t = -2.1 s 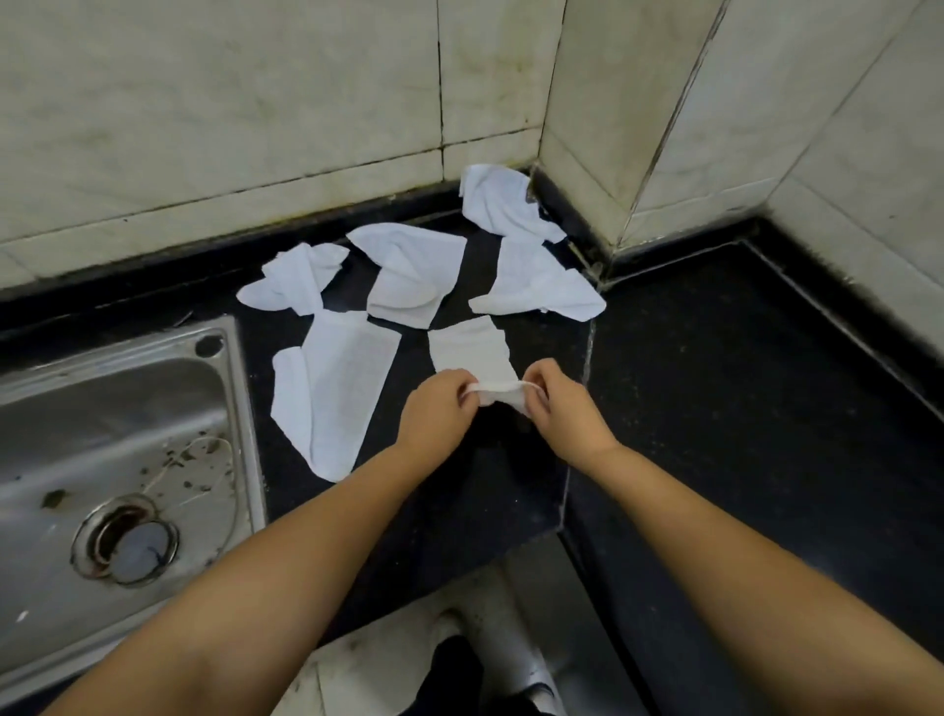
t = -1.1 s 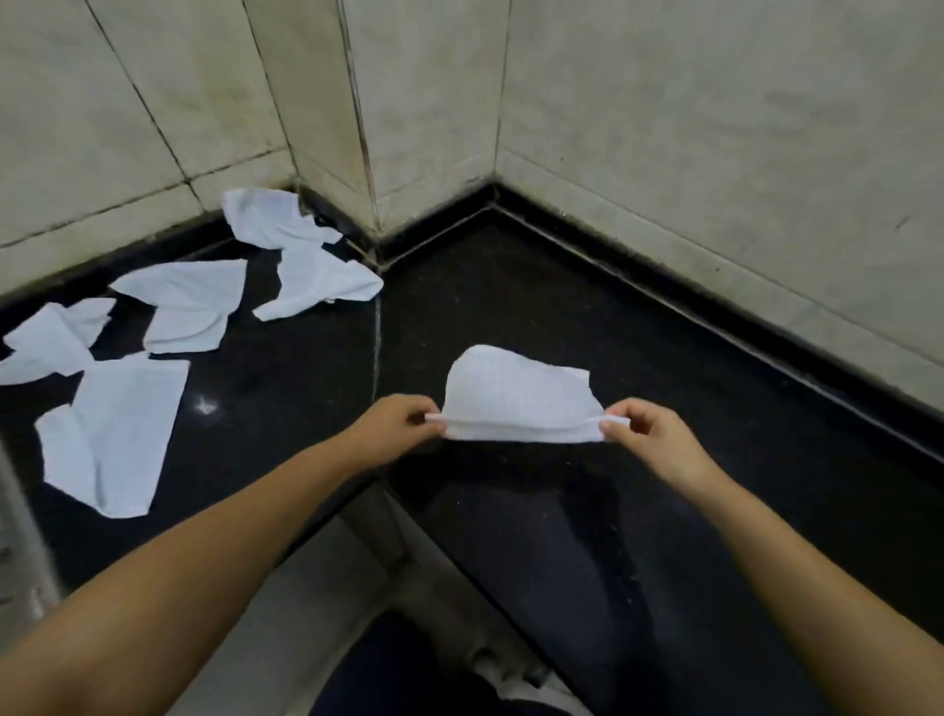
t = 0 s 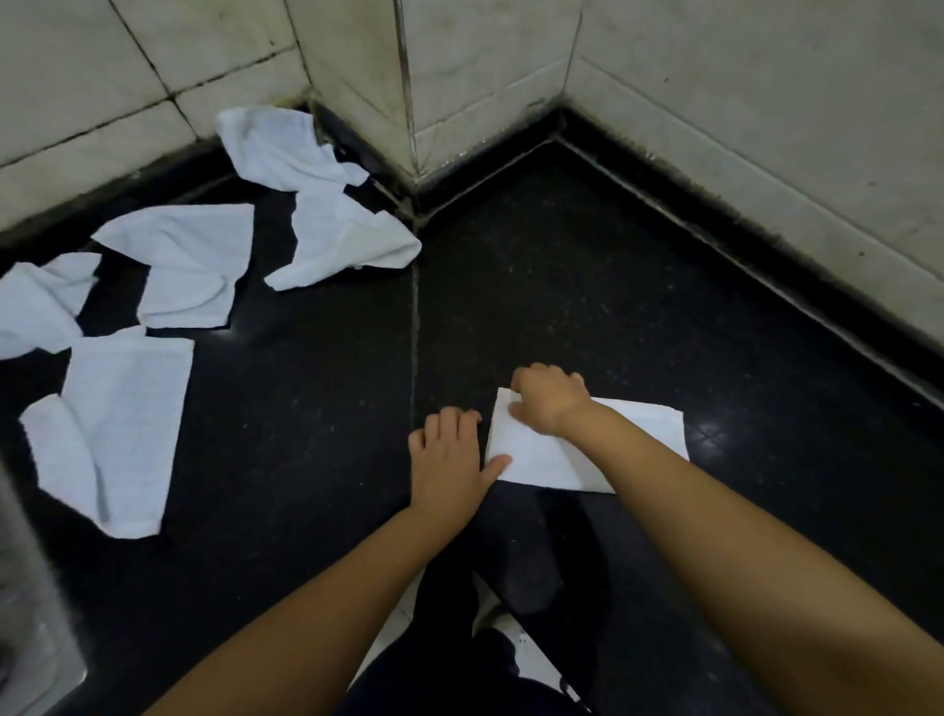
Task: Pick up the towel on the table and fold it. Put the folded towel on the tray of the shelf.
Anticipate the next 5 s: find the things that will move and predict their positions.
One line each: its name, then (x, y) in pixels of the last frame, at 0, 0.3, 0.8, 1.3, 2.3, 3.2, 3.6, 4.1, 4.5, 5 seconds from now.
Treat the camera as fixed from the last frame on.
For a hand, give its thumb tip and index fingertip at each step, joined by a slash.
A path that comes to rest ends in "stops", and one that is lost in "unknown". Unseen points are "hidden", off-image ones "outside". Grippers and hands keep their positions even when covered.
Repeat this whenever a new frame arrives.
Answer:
white towel: (568, 450) (574, 391) (550, 435) (542, 420) (622, 470) outside hidden hidden hidden hidden
left hand: (506, 447)/(473, 405) (495, 364)/(483, 375) (514, 472)/(511, 464) (497, 374)/(491, 381) (572, 433)/(544, 393) outside unknown
right hand: (513, 399)/(515, 382) (544, 315)/(542, 303) (596, 460)/(596, 459) (571, 375)/(567, 371) (651, 446)/(646, 441) outside unknown

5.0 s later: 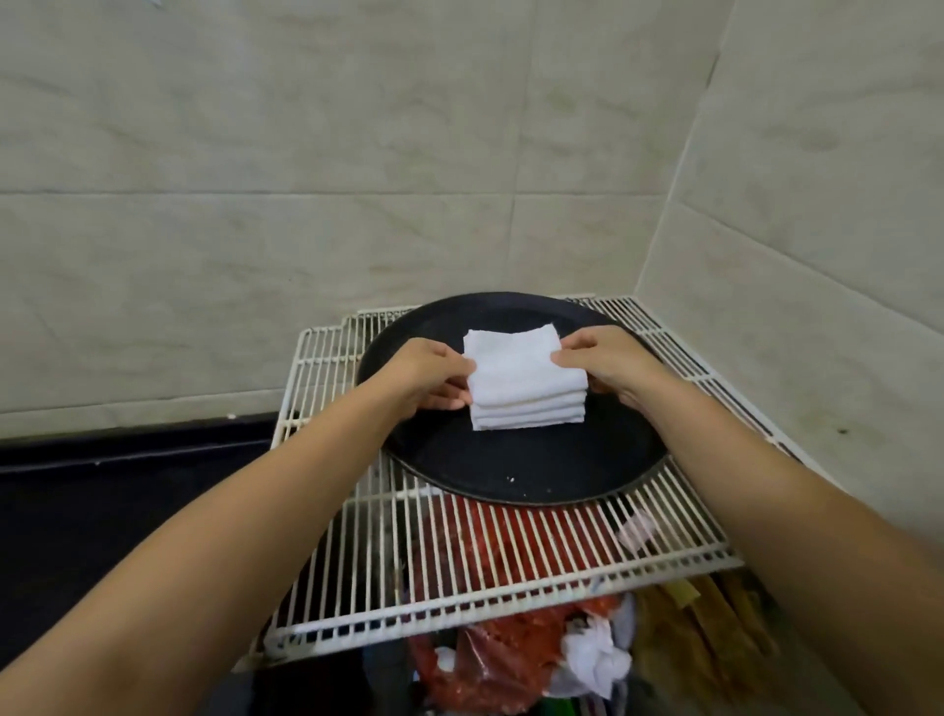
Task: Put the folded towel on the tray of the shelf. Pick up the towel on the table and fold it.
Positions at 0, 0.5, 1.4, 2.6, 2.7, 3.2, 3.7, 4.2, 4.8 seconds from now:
white towel: (522, 366) (541, 355) stops
left hand: (477, 366)/(471, 373) (321, 378)/(317, 395) unknown
right hand: (552, 358)/(552, 359) (389, 335)/(387, 341) unknown

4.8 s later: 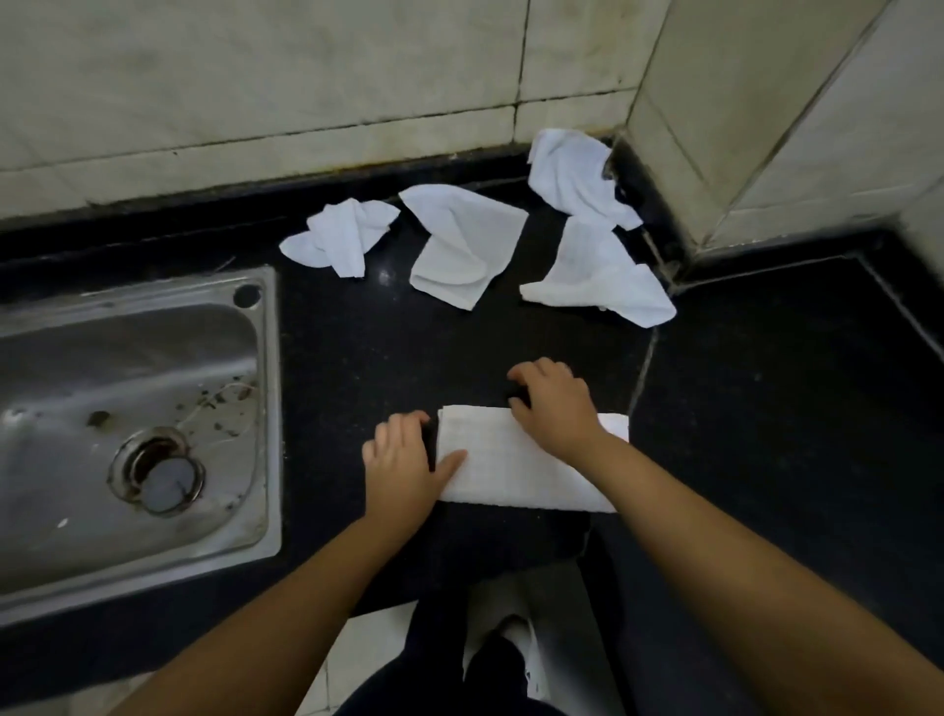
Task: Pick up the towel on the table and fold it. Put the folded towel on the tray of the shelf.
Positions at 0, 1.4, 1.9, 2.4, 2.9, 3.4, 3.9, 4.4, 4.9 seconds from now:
white towel: (519, 464) (470, 427) (469, 420) (492, 424) (667, 652) hidden hidden hidden hidden
left hand: (460, 445)/(425, 415) (428, 402)/(426, 418) (423, 389)/(399, 389) (443, 414)/(439, 414) (621, 590)/(635, 581) unknown
right hand: (513, 391)/(511, 364) (504, 399)/(503, 398) (497, 386)/(521, 381) (526, 397)/(526, 396) (743, 666)/(728, 664) unknown

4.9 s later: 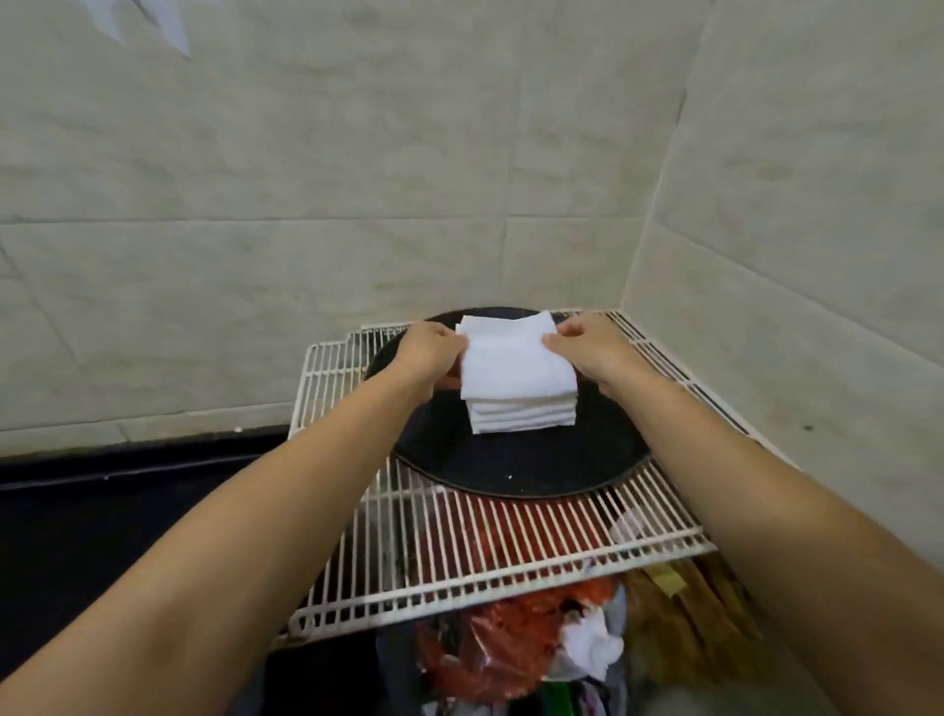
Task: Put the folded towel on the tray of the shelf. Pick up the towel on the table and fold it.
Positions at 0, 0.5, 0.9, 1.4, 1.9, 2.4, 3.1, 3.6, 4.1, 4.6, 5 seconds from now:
left hand: (463, 344)/(461, 349) (447, 347)/(444, 365) outside unknown
right hand: (545, 339)/(552, 355) (539, 331)/(549, 329) (164, 427)/(187, 395) outside unknown

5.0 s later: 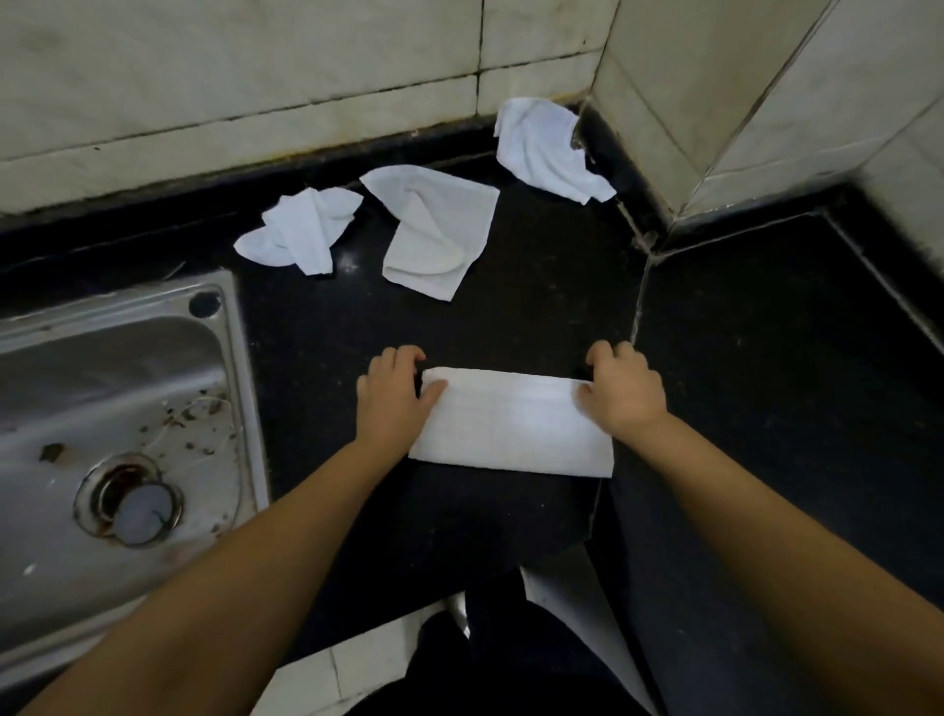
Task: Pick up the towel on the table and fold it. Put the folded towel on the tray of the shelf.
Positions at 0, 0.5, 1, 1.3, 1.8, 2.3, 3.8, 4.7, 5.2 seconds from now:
white towel: (513, 422) (504, 431) (455, 245) (453, 404) (462, 399) (459, 402) hidden hidden hidden
left hand: (438, 376)/(422, 358) (435, 428)/(399, 400) (414, 244)/(407, 251) (426, 455)/(428, 456) (420, 364)/(410, 376) (422, 390)/(398, 389) unknown
right hand: (586, 379)/(593, 356) (436, 373)/(439, 361) (517, 207)/(501, 209) (512, 434)/(501, 430) (497, 358)/(495, 354) (486, 379)/(510, 364) unknown

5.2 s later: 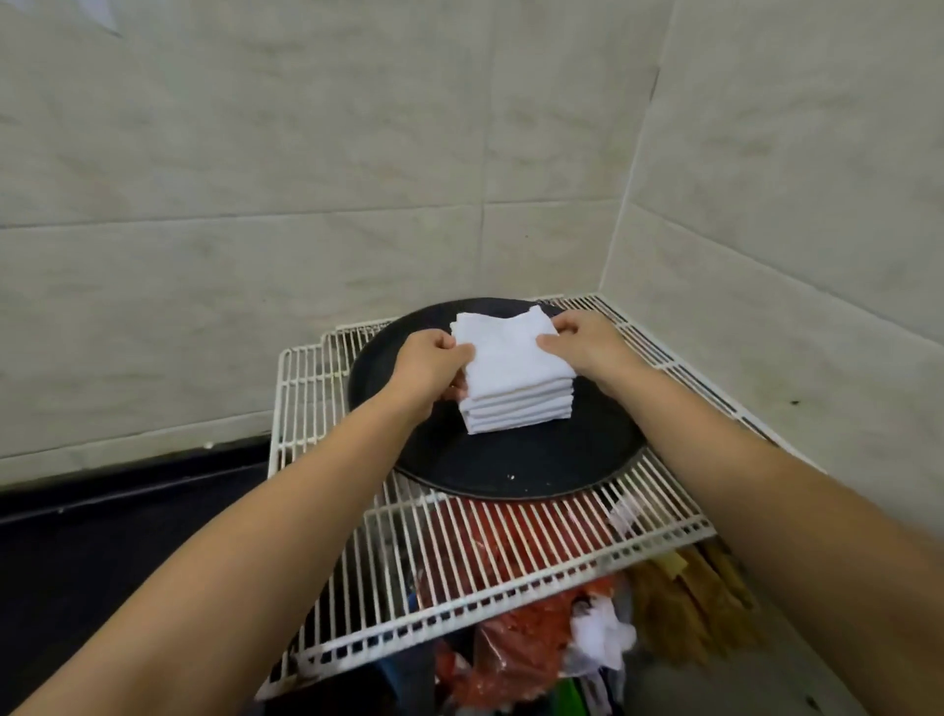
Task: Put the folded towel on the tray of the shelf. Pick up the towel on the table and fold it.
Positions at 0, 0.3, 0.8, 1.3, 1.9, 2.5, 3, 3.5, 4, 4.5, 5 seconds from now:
left hand: (466, 351)/(455, 358) (429, 331)/(410, 352) outside unknown
right hand: (541, 339)/(538, 341) (516, 308)/(534, 285) outside unknown

